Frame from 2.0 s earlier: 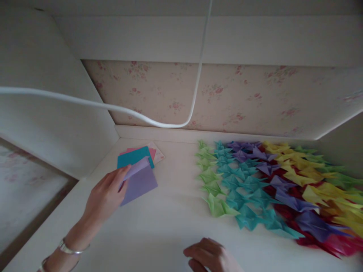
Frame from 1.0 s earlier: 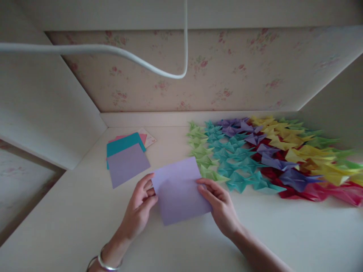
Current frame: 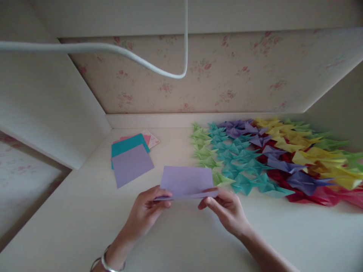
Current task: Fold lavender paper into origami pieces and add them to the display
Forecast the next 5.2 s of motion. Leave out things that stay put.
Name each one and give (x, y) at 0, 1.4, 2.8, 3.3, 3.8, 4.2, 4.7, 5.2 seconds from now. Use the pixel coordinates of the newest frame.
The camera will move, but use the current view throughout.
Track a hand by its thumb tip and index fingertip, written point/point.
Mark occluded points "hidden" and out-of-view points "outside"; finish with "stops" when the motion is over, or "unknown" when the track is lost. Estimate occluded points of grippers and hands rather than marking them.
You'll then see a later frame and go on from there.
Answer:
lavender origami paper sheet: (186, 185) (187, 211) (183, 205) (183, 206) (183, 204) (190, 190) (186, 193) (190, 197)
left hand: (170, 201)/(172, 197) (179, 208)/(184, 190) (173, 199)/(178, 184) (173, 199)/(177, 184) (173, 195)/(176, 182) (179, 184)/(180, 172) (174, 189)/(175, 175) (178, 194)/(178, 179)
right hand: (204, 198)/(201, 206) (197, 194)/(196, 185) (197, 188)/(190, 198) (197, 189)/(192, 202) (191, 194)/(188, 207) (189, 196)/(188, 211) (179, 231)/(179, 227) (188, 201)/(188, 215)

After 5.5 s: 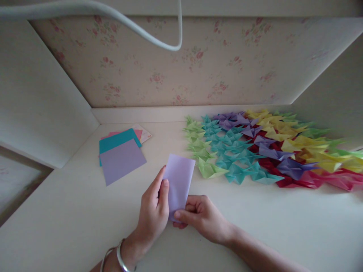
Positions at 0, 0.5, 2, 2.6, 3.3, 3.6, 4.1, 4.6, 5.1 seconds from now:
lavender origami paper sheet: (178, 185) (182, 188) (178, 186) (186, 193) (180, 187) (177, 185) (179, 193) (183, 190) (184, 178)
left hand: (166, 183)/(165, 168) (171, 183)/(172, 170) (165, 182)/(165, 167) (177, 188)/(178, 174) (167, 181)/(168, 169) (165, 180)/(163, 168) (171, 179)/(171, 172) (184, 203)/(187, 191) (182, 190)/(186, 190)
right hand: (173, 214)/(173, 220) (183, 192)/(182, 206) (174, 214)/(174, 226) (200, 172)/(195, 181) (179, 200)/(178, 216) (173, 214)/(179, 225) (194, 194)/(184, 184) (194, 194)/(190, 195) (192, 188)/(191, 196)

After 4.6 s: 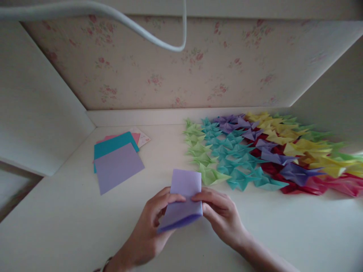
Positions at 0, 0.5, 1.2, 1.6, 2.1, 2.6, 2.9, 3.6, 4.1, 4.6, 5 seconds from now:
lavender origami paper sheet: (184, 200) (184, 187) (184, 188) (181, 200) (178, 217) (178, 211) (180, 212) (182, 220) (182, 214) (179, 228) (177, 223)
left hand: (185, 217)/(188, 202) (182, 201)/(187, 200) (182, 198)/(180, 215) (173, 192)/(167, 181) (176, 196)/(181, 195) (173, 192)/(174, 191) (173, 192)/(174, 191) (175, 197)/(177, 201) (174, 195)/(174, 203) (177, 201)/(177, 213) (172, 192)/(171, 208)
right hand: (195, 205)/(191, 206) (193, 199)/(192, 207) (193, 192)/(197, 198) (191, 195)/(186, 198) (186, 204)/(178, 203) (186, 196)/(185, 205) (190, 194)/(192, 208) (187, 198)/(194, 215) (187, 200)/(193, 218) (184, 210)/(188, 227) (186, 204)/(188, 224)

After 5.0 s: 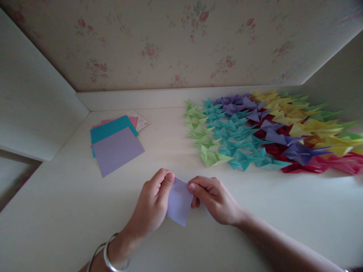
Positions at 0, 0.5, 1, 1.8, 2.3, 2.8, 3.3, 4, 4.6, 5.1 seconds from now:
lavender origami paper sheet: (179, 201) (191, 199) (199, 200) (203, 198) (197, 195) (175, 168) (177, 168) (180, 161) (178, 160) (179, 163)
left hand: (173, 173)/(173, 187) (179, 177)/(174, 197) (181, 183)/(190, 177) (183, 190)/(190, 179) (180, 187)/(188, 184) (172, 171)/(170, 183) (177, 176)/(178, 189) (172, 174)/(164, 171) (179, 179)/(181, 176) (181, 175)/(156, 154)
right hand: (188, 184)/(190, 201) (194, 172)/(198, 187) (197, 170)/(200, 183) (197, 168)/(198, 183) (202, 164)/(196, 176) (204, 194)/(188, 186) (191, 188)/(190, 185) (198, 174)/(196, 178) (196, 173)/(192, 180) (196, 172)/(197, 178)

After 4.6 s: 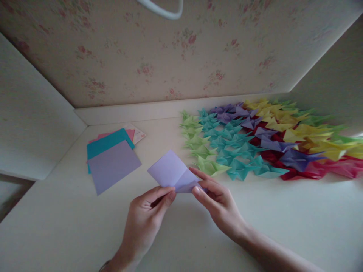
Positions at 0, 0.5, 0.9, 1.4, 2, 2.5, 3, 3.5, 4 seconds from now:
lavender origami paper sheet: (174, 173) (176, 176) (175, 179) (174, 181) (172, 187) (175, 183) (174, 183) (173, 183) (181, 192)
left hand: (176, 194)/(178, 190) (178, 190)/(153, 167) (178, 191)/(170, 177) (181, 193)/(181, 193) (184, 196)/(185, 201) (180, 193)/(184, 206) (182, 195)/(185, 205) (180, 192)/(185, 209) (184, 202)/(187, 221)
right hand: (193, 187)/(190, 194) (193, 185)/(195, 191) (192, 186)/(196, 191) (192, 186)/(194, 186) (190, 187)/(192, 190) (191, 185)/(193, 187) (190, 186)/(193, 188) (189, 187)/(191, 188) (180, 205)/(182, 188)

